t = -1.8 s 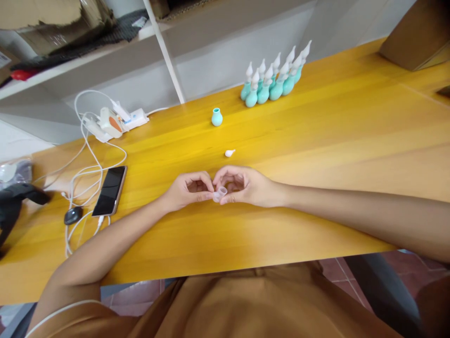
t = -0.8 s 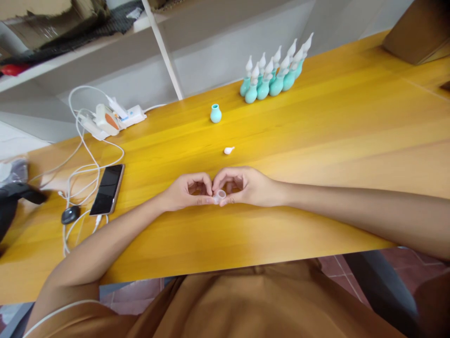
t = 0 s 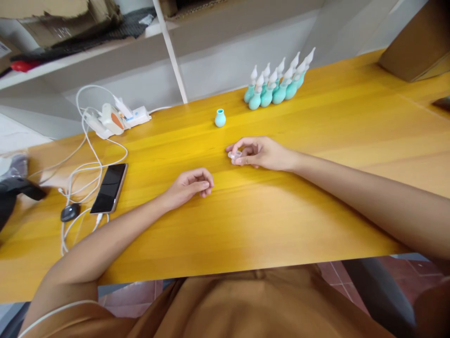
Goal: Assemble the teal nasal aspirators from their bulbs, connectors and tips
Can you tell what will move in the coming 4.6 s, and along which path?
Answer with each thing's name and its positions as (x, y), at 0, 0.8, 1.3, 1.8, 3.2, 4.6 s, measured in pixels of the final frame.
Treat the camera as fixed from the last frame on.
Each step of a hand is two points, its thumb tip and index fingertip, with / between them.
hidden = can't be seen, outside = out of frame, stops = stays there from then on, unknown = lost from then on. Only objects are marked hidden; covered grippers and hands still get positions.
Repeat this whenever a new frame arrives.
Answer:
clear plastic connector: (236, 156) (224, 191) (220, 190) (216, 185) (212, 191) (211, 189)
white nozzle tip: (231, 154) (216, 188) (218, 188) (226, 173) (223, 192) (222, 191)
left hand: (212, 184)/(211, 187) (222, 200)/(211, 177) (221, 197)/(215, 176) (218, 190)/(215, 173) (223, 197)/(217, 190) (223, 196)/(215, 190)
right hand: (234, 165)/(233, 156) (222, 205)/(220, 190) (221, 199)/(218, 188) (223, 179)/(223, 172) (226, 199)/(227, 195) (222, 198)/(229, 196)

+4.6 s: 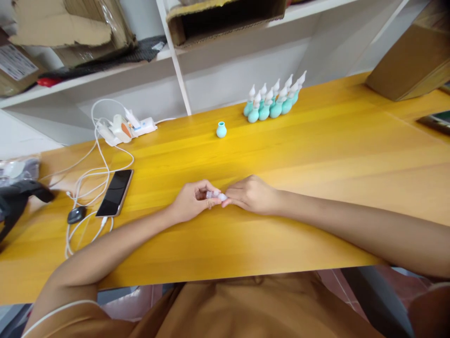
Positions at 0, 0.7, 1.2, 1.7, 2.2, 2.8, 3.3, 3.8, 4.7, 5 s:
teal bulb: (221, 131) (221, 131) (218, 129) (200, 179) (202, 186) (207, 188) (211, 195) (210, 194) (213, 187) (214, 189)
clear plastic connector: (213, 195) (213, 181) (242, 133) (223, 158) (216, 185) (217, 188) (221, 194) (220, 194) (222, 186) (223, 188)
white nozzle tip: (223, 197) (223, 181) (248, 140) (231, 162) (226, 186) (225, 191) (229, 196) (228, 195) (230, 188) (231, 191)
left hand: (224, 201)/(217, 196) (224, 191)/(218, 177) (220, 133)/(214, 125) (203, 182)/(206, 181) (211, 185)/(199, 190) (213, 191)/(209, 190) (221, 198)/(211, 195) (225, 198)/(212, 194) (216, 190)/(214, 186) (219, 193)/(216, 188)
right hand: (223, 204)/(230, 202) (225, 179)/(239, 192) (256, 136)/(251, 160) (237, 160)/(243, 178) (227, 188)/(244, 194) (224, 196)/(246, 196) (230, 203)/(249, 202) (230, 201)/(240, 204) (230, 194)/(247, 196) (232, 198)/(244, 200)

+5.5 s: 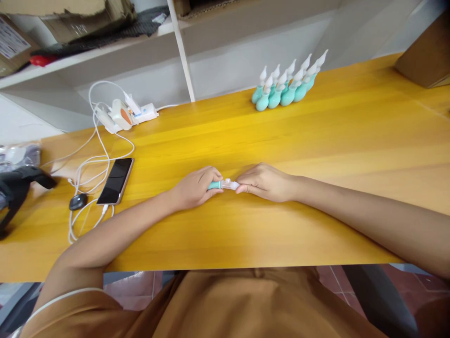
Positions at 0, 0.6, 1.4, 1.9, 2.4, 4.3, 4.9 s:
teal bulb: (214, 186) (215, 182) (301, 87) (335, 66) hidden (311, 90) (311, 90)
clear plastic connector: (226, 185) (225, 181) (320, 58) (354, 41) hidden (321, 76) (321, 76)
white nozzle tip: (234, 186) (233, 182) (331, 39) (364, 26) hidden (327, 66) (327, 66)
left hand: (223, 191)/(221, 183) (223, 187)/(220, 179) (219, 181)/(221, 171) (221, 182)/(222, 174) (220, 182)/(221, 176) (219, 183)/(221, 178) (216, 182)/(220, 182)
right hand: (236, 192)/(248, 194) (233, 188)/(247, 190) (331, 25)/(352, 42) (369, 15)/(365, 32) unknown

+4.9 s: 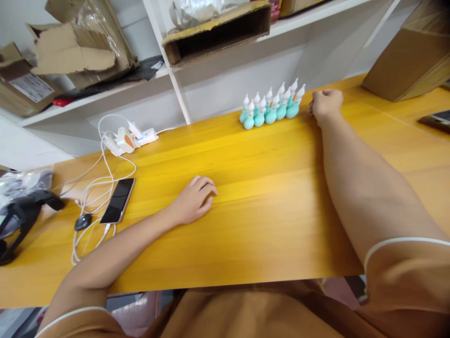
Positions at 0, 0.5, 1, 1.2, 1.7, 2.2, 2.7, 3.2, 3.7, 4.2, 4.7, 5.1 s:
teal bulb: (292, 110) (292, 110) (292, 110) (292, 110) (292, 110) (293, 110) (301, 106) (301, 68) (199, 172) (206, 190) (204, 192) (203, 192)
clear plastic connector: (298, 99) (298, 99) (298, 99) (298, 99) (298, 99) (298, 98) (309, 95) (312, 48) (202, 160) (212, 187) stops
white nozzle tip: (302, 91) (302, 91) (302, 91) (302, 91) (301, 91) (301, 92) (282, 104) (251, 123) (202, 153) (214, 186) stops
left hand: (212, 197)/(216, 196) (212, 198)/(216, 196) (212, 197)/(216, 196) (212, 197)/(217, 196) (212, 198)/(217, 196) (212, 197)/(217, 196) (212, 197)/(217, 196) (211, 197)/(217, 193) (198, 179)/(193, 163) (216, 193)/(215, 190) (217, 191)/(214, 192) (214, 191)/(211, 194)

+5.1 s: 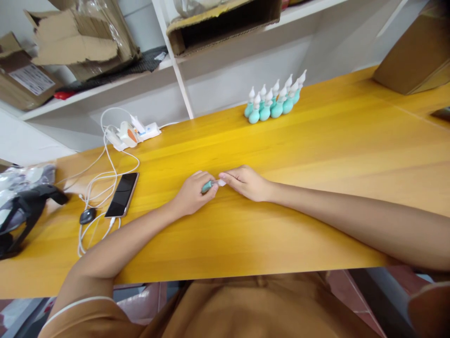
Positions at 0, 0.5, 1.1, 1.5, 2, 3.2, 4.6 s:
teal bulb: (207, 187) (209, 189) (216, 196) (217, 195) (213, 193) (212, 196) (216, 195)
clear plastic connector: (215, 183) (218, 189) (224, 196) (225, 196) (221, 194) (222, 199) (233, 197)
white nozzle tip: (221, 182) (225, 188) (232, 193) stops
left hand: (218, 185)/(215, 189) (223, 191)/(219, 192) (226, 204)/(221, 197) (221, 200)/(220, 196) (217, 198)/(216, 195) (220, 201)/(222, 200) (223, 205)/(221, 184)
right hand: (218, 175)/(229, 189) (221, 184)/(230, 194) (223, 189)/(229, 199) (224, 187)/(233, 196) (223, 188)/(230, 197) (222, 187)/(231, 194) (218, 203)/(233, 201)

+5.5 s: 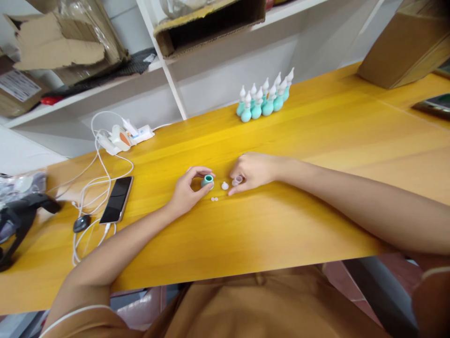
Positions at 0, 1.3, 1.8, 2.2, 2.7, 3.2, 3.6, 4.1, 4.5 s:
teal bulb with clear connector: (246, 114) (244, 117) (210, 196) (211, 198) (213, 200) (216, 198) (215, 212) (215, 217) (217, 210)
white nozzle tip: (248, 97) (250, 95) (222, 181) (231, 196) (227, 199) (231, 197) (227, 203) (229, 209) (238, 189)
left hand: (213, 184)/(210, 173) (207, 184)/(208, 175) (218, 200)/(213, 183) (211, 201)/(221, 190) (223, 205)/(221, 196) (219, 200)/(221, 193) (221, 211)/(221, 206) (223, 219)/(221, 213) (223, 208)/(222, 204)
right hand: (229, 194)/(243, 185) (246, 95)/(242, 100) (236, 181)/(227, 188) (227, 202)/(237, 195) (227, 209)/(232, 197) (231, 205)/(234, 193) (228, 209)/(234, 199) (227, 214)/(235, 203) (233, 196)/(243, 190)

